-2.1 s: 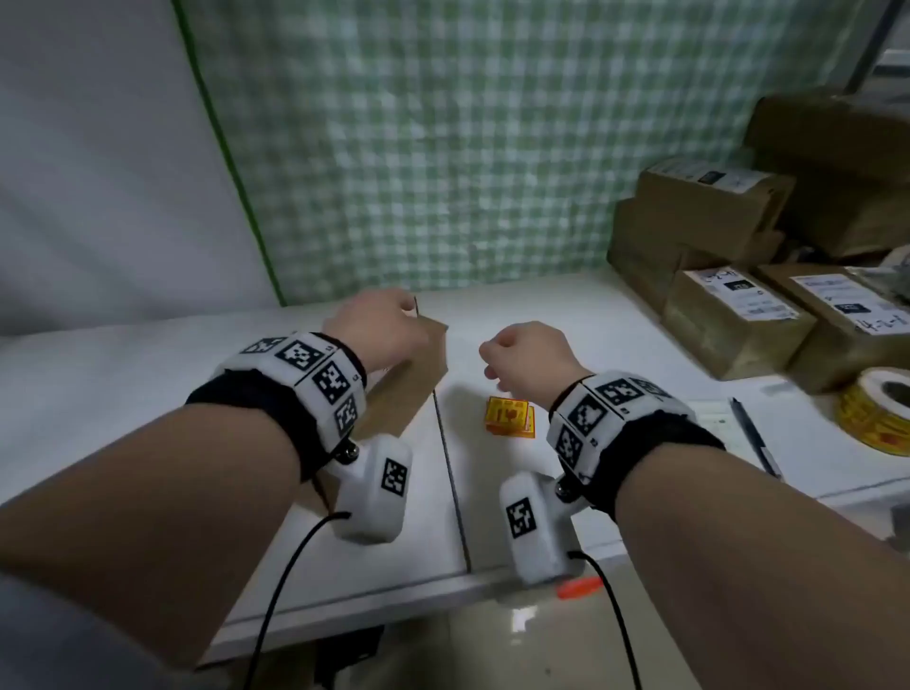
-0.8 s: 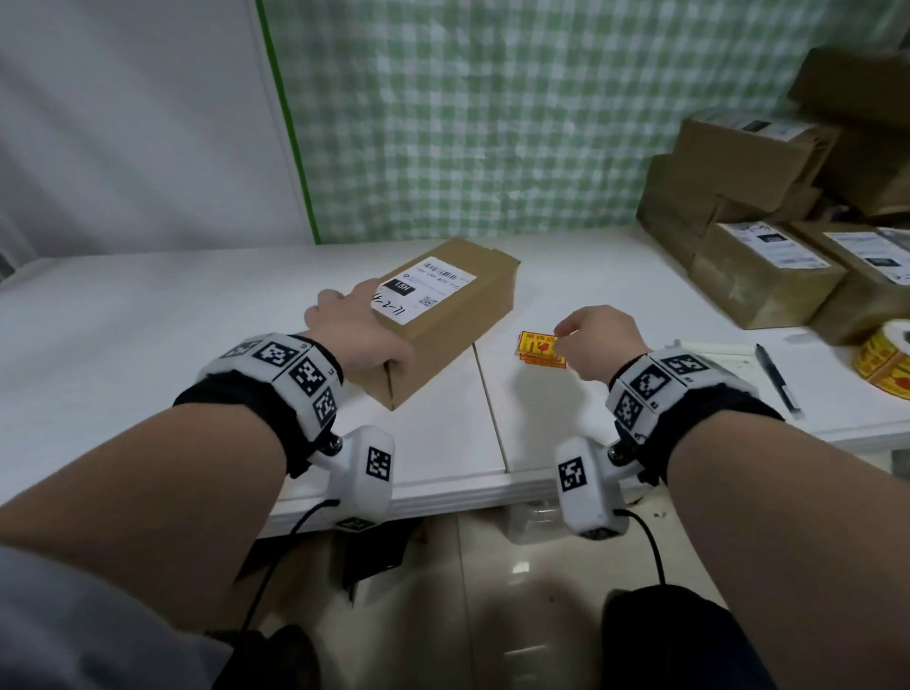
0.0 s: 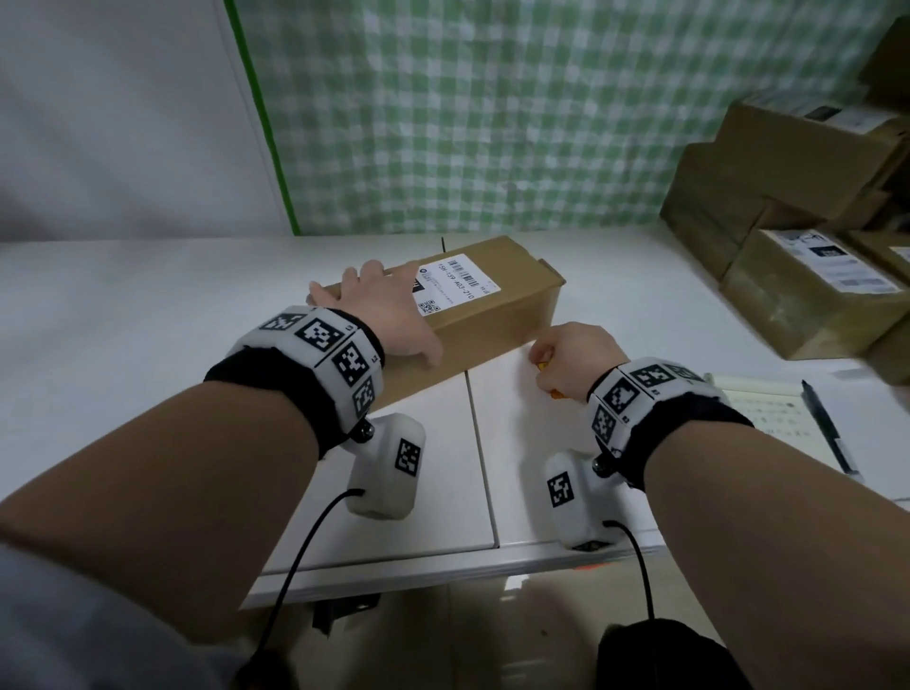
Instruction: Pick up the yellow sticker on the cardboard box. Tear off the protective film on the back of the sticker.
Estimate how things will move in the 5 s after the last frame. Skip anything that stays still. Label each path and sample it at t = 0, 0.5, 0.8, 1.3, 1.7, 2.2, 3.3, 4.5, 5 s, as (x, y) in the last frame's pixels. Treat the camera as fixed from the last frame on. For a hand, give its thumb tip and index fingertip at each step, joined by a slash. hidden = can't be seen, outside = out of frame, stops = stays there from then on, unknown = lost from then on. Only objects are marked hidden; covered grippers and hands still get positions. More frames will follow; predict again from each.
long brown cardboard box with shipping label: (455, 316) (460, 341) (459, 351) (431, 377) stops
yellow fragile sticker: (543, 366) (578, 377) (585, 358) (604, 313) (545, 314) (504, 336) (507, 337) (537, 384) (526, 353)
yellow fragile sticker: (555, 393) (584, 392) (604, 391) (604, 391) (604, 391) hidden hidden hidden hidden
left hand: (438, 361)/(418, 276) (382, 397)/(407, 283) (429, 402)/(422, 281) (555, 296)/(560, 272) (537, 325)/(556, 303) (484, 363)/(522, 326) (500, 361)/(512, 333) (525, 386)/(523, 395) (508, 375)/(507, 379)
right hand: (552, 380)/(530, 363) (599, 378)/(589, 385) (620, 350)/(602, 353) (609, 314)/(625, 316) (573, 352)/(575, 326) (542, 374)/(551, 382) (518, 383)/(521, 398) (528, 395)/(533, 416) (511, 376)/(513, 393)

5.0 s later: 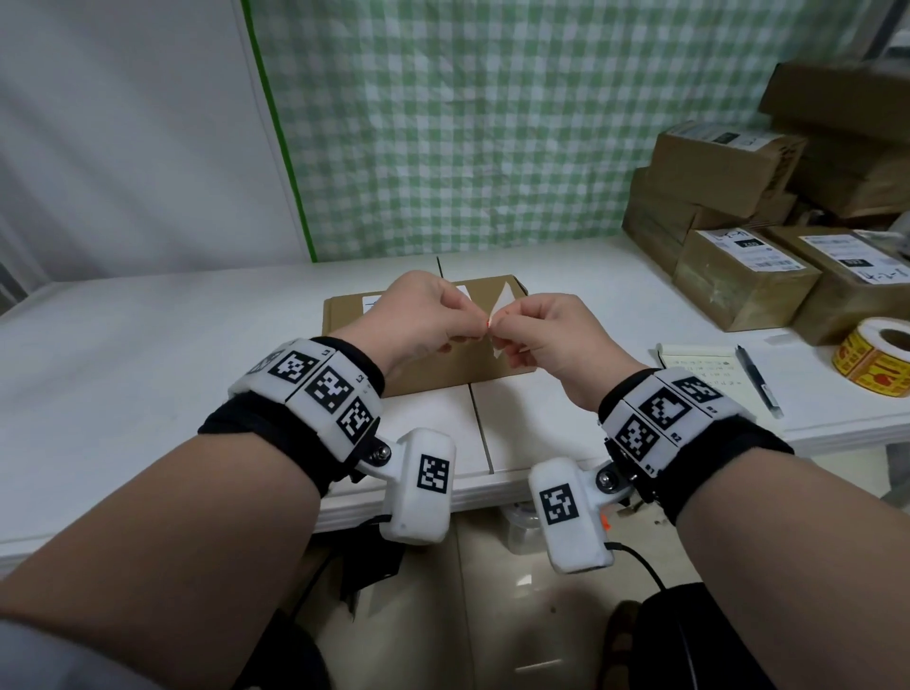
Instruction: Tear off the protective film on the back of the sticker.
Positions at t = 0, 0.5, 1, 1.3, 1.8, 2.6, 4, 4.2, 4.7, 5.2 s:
left hand: (487, 328)/(488, 332) (492, 317)/(490, 324) (489, 315)/(493, 326) (489, 325)/(490, 336) (489, 320)/(493, 335) (495, 310)/(502, 319) (500, 296)/(505, 316) (501, 302)/(504, 319) (498, 287)/(511, 307) (497, 300)/(509, 308)
right hand: (491, 331)/(492, 339) (490, 327)/(491, 336) (493, 327)/(497, 338) (497, 333)/(496, 341) (514, 330)/(514, 334) (498, 301)/(510, 328) (500, 297)/(510, 321) (481, 292)/(498, 327) (508, 282)/(528, 305) (490, 271)/(504, 317)

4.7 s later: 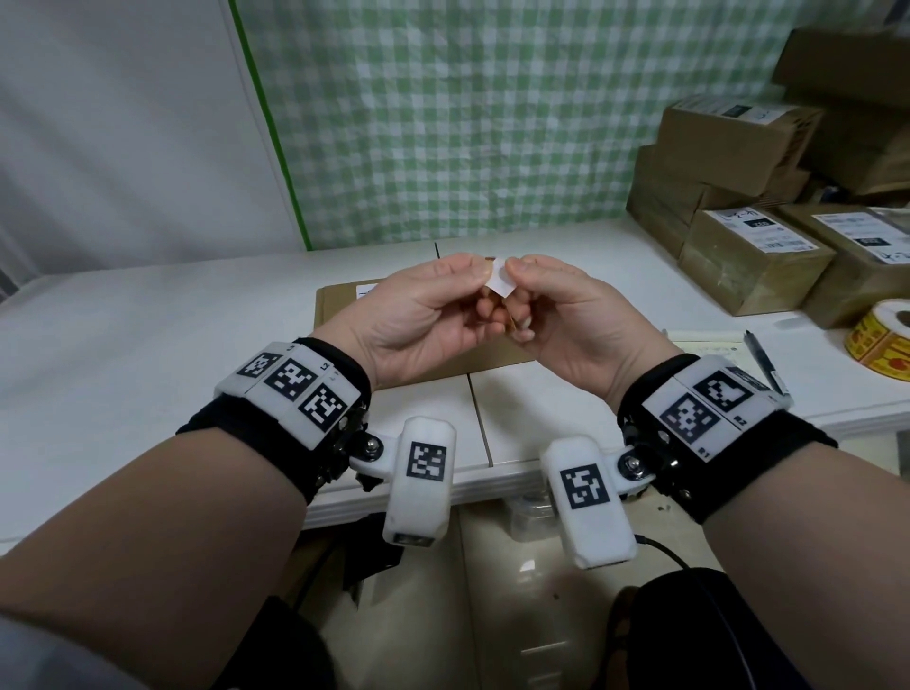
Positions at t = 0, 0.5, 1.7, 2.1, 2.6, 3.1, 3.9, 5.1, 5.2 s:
yellow fragile sticker: (502, 289) (506, 311) (511, 293) (497, 312) (506, 318) (508, 291) (489, 290) (471, 293) (474, 296)
translucent white sticker backing film: hidden hidden hidden hidden hidden hidden (502, 290) (486, 275) (488, 279)
left hand: (493, 273)/(507, 295) (493, 287)/(506, 296) (469, 257)/(506, 287) (500, 277)/(503, 294) (502, 278)/(518, 288) (485, 265)/(486, 283) (499, 331)/(485, 308) (477, 312)/(503, 302) (476, 314)/(503, 306)
right hand: (504, 268)/(525, 293) (485, 256)/(500, 306) (504, 260)/(529, 288) (491, 270)/(507, 308) (482, 267)/(504, 298) (513, 248)/(508, 272) (477, 332)/(478, 325) (469, 300)/(487, 322) (467, 313)/(477, 324)

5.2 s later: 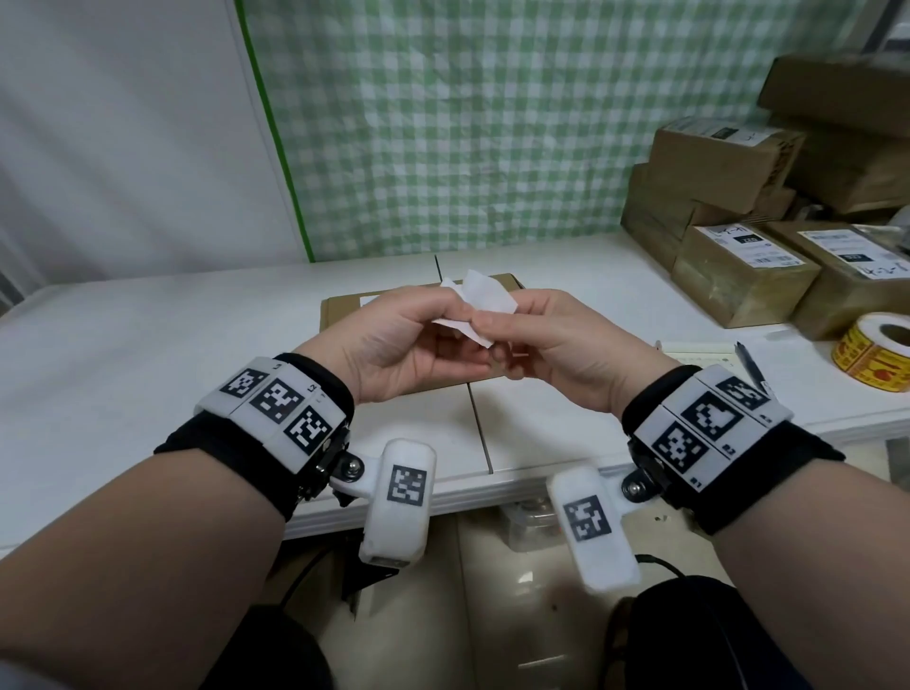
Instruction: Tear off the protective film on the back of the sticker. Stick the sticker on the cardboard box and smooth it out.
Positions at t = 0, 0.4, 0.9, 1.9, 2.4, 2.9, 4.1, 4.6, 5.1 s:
yellow fragile sticker: (476, 307) (475, 294) (480, 301) (494, 289) (476, 291) (483, 297) (447, 302) (478, 328) (475, 355)
translucent white sticker backing film: (489, 292) (500, 286) (515, 287) (528, 286) (516, 283) (518, 287) (596, 320) hidden hidden
left hand: (477, 324)/(504, 318) (492, 302)/(505, 310) (483, 321)/(506, 303) (481, 265)/(501, 297) (478, 285)/(499, 305) (464, 290)/(496, 294) (438, 293)/(442, 293) (465, 349)/(475, 330) (463, 384)/(478, 368)
right hand: (469, 324)/(479, 334) (478, 314)/(492, 327) (496, 311)/(527, 323) (494, 299)/(507, 325) (484, 299)/(498, 320) (500, 301)/(524, 318) (588, 342)/(598, 346) (572, 346)/(577, 338) (484, 366)/(494, 361)

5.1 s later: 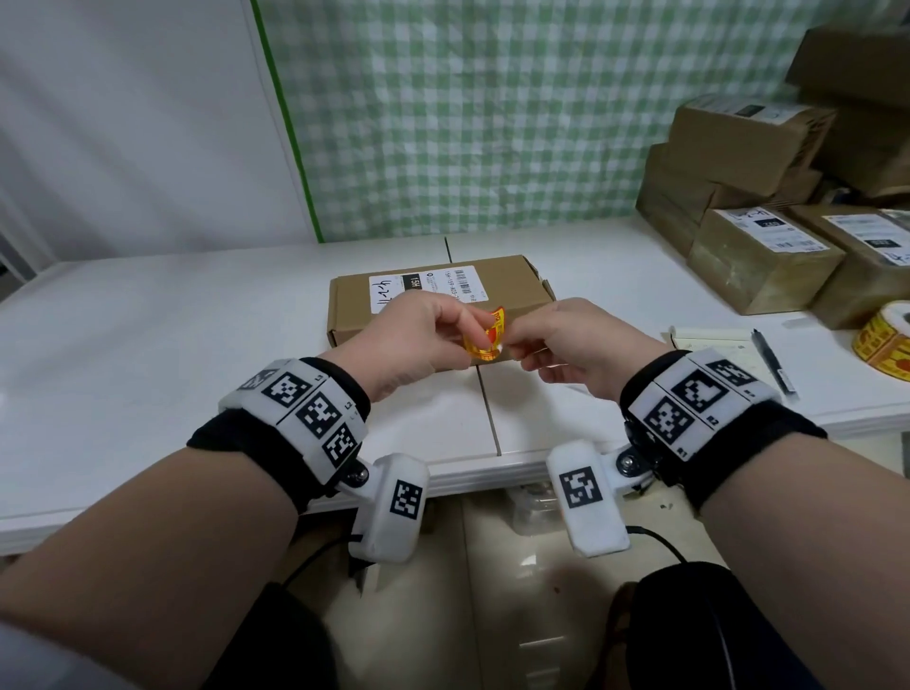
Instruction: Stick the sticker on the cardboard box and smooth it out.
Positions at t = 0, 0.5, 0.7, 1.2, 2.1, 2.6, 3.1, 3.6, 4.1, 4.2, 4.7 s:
yellow fragile sticker: (486, 336) (473, 351) (472, 347) (467, 343) (467, 347) (462, 337) (456, 293) stops
left hand: (473, 364)/(489, 349) (465, 333)/(466, 298) (465, 334)/(454, 293) (456, 324)/(450, 293) (498, 322)/(459, 297) (441, 320)/(386, 281) (424, 366)/(412, 256) (403, 355)/(397, 259) (401, 346)/(399, 261) stops
right hand: (496, 347)/(506, 342) (494, 359)/(499, 361) (492, 360)/(499, 361) (483, 353)/(494, 355) (518, 304)/(516, 281) (506, 290)/(518, 272) (508, 260)/(525, 249) (415, 236)/(420, 192) (491, 240)/(503, 206) (493, 229)/(506, 195) (402, 243)/(412, 212)

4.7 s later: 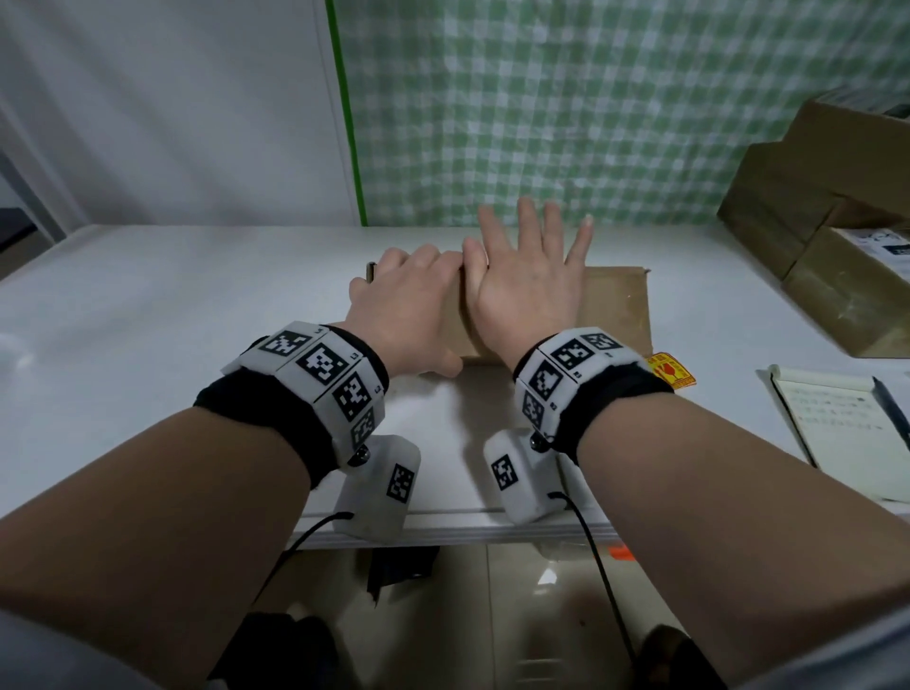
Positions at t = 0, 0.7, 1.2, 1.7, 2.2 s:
long brown cardboard box with shipping label: (509, 314) (507, 314) (505, 315) (507, 320) (485, 300)
yellow fragile sticker: (525, 301) (525, 301) (525, 301) (525, 301) (513, 267)
left hand: (461, 369)/(460, 270) (455, 369)/(465, 277) (456, 369)/(464, 276) (458, 375)/(464, 279) (444, 332)/(429, 243)
right hand: (473, 243)/(486, 205) (536, 240)/(551, 219) (515, 242)/(531, 234) (540, 252)/(549, 245) (520, 328)/(566, 222)

